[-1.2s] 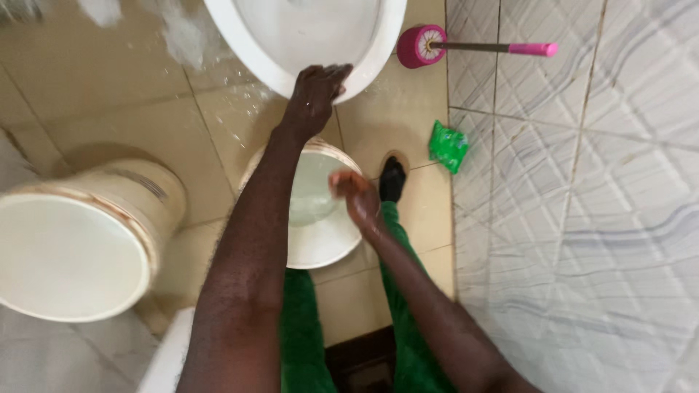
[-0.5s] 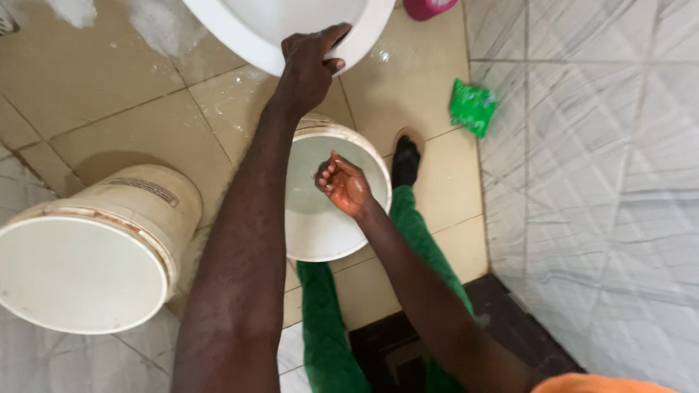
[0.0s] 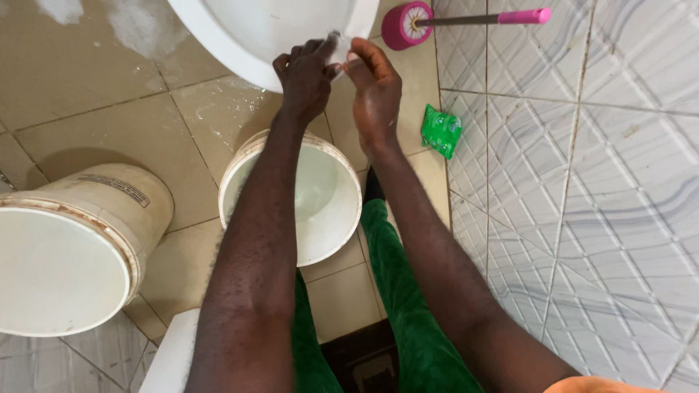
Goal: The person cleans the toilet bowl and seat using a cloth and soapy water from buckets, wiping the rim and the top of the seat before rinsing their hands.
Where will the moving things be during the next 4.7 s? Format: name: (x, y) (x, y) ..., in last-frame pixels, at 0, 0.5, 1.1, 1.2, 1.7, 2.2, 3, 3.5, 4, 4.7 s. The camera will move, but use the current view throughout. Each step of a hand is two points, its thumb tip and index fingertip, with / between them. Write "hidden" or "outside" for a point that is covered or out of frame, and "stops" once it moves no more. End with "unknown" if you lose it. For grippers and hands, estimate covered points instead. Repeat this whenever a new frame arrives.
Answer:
left hand: (334, 66)/(333, 38) (303, 83)/(276, 33) (311, 95)/(272, 26) (309, 96)/(268, 29) (312, 103)/(271, 34) (276, 186)/(275, 184) (267, 128)/(274, 112) (270, 144)/(254, 122) (227, 136)/(220, 131) (227, 131)/(225, 141)
right hand: (354, 59)/(349, 46) (308, 179)/(312, 181) (333, 136)/(328, 149) (354, 93)/(344, 103) (355, 113)/(341, 114) (311, 162)/(306, 164) (308, 116)/(287, 113) (287, 132)/(280, 127) (294, 153)/(297, 163) (202, 50)/(200, 50)

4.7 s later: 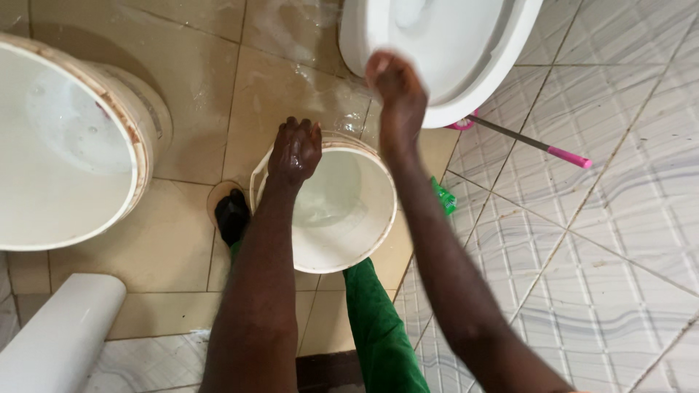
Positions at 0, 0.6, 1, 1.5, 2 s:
left hand: (318, 127)/(307, 133) (315, 132)/(309, 136) (313, 133)/(306, 136) (311, 134)/(305, 137) (305, 138)/(300, 142)
right hand: (386, 71)/(376, 68) (324, 171)/(321, 177) (368, 137)/(358, 142) (431, 3)/(411, 0) (317, 182)/(320, 188)

